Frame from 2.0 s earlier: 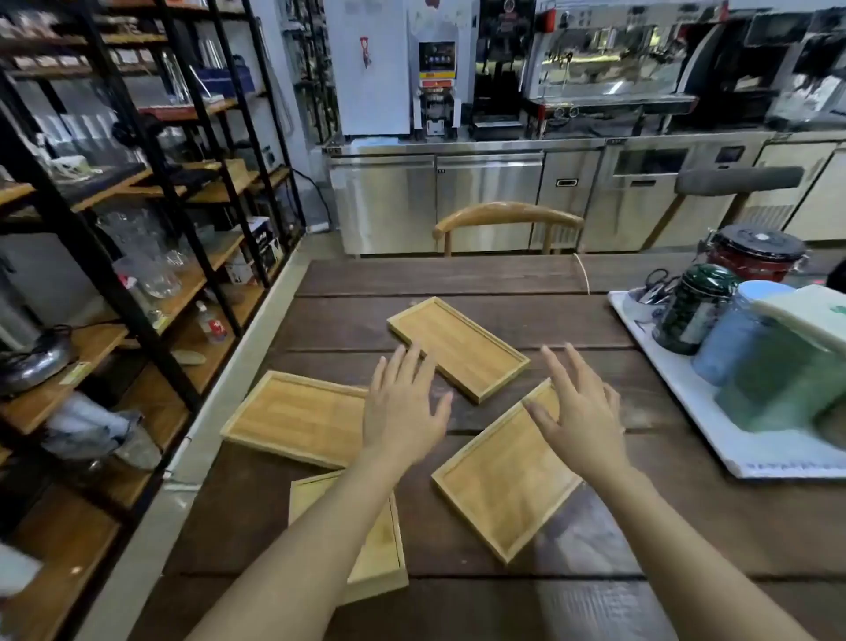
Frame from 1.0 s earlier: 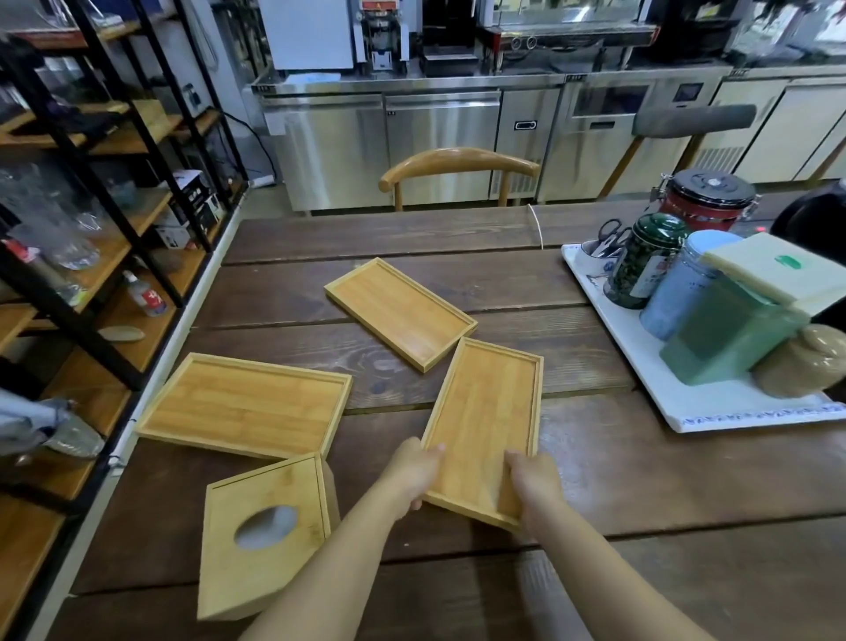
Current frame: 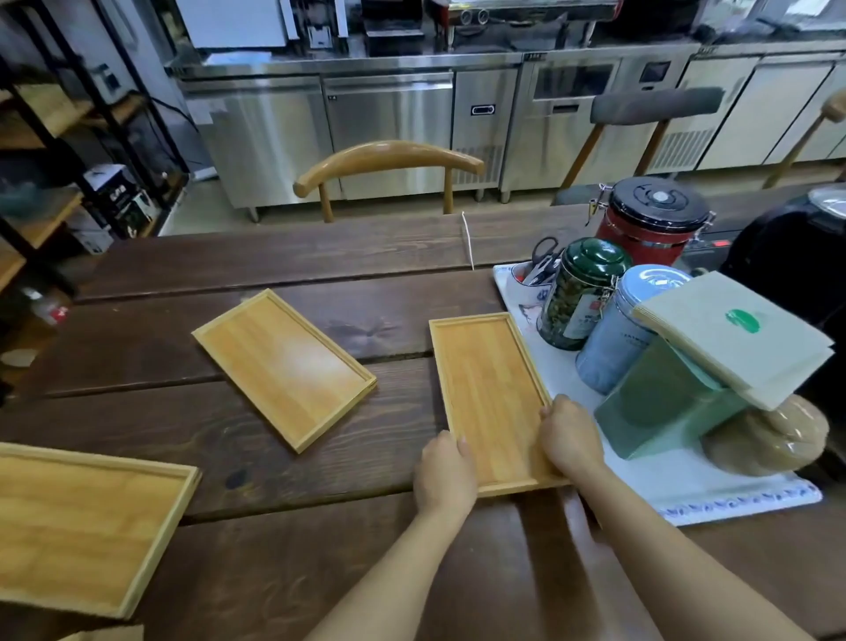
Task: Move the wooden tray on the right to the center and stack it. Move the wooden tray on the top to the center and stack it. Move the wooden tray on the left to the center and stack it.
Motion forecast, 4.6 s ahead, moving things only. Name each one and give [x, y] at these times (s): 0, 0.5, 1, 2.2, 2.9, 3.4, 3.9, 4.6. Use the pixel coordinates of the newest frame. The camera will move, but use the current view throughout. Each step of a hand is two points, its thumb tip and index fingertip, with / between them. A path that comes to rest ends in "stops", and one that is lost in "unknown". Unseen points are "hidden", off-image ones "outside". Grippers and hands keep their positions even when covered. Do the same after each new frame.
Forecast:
rectangular wooden tray: [284, 366] [284, 366] [284, 366] [399, 367] [491, 395] stops
left hand: [456, 431]/[458, 447] [451, 430]/[447, 439] [365, 400]/[344, 389] [349, 402]/[362, 431] [450, 425]/[454, 443] [455, 428]/[454, 442] [437, 420]/[421, 414] [92, 497]/[13, 540]
right hand: [550, 407]/[552, 416] [542, 411]/[550, 415] [457, 378]/[465, 360] [453, 376]/[463, 399] [548, 417]/[564, 432] [547, 418]/[564, 434] [542, 401]/[562, 408] [207, 446]/[225, 404]

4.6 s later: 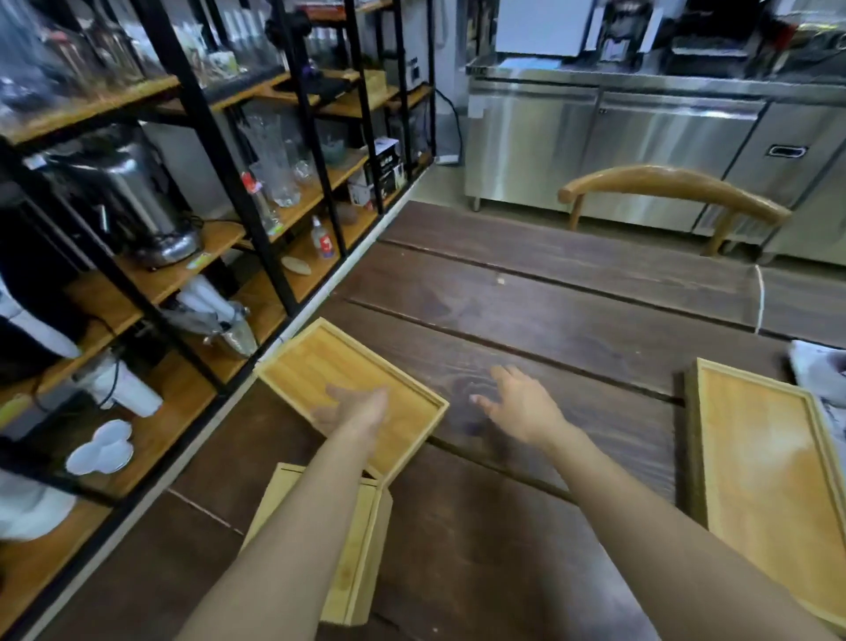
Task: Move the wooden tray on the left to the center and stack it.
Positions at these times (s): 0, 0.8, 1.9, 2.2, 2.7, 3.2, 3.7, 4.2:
rectangular wooden tray: [352, 395] [402, 392] [794, 478] [777, 479] stops
left hand: [384, 389]/[328, 392] [374, 412]/[375, 412] [725, 493]/[703, 452] [710, 498]/[687, 455] [717, 491]/[697, 458] [733, 452]/[712, 419] [721, 453]/[700, 418] [612, 414]/[583, 376]
right hand: [472, 392]/[486, 363] [435, 385]/[461, 389] outside outside outside [843, 480]/[831, 474] outside/[827, 480] [766, 450]/[792, 439]

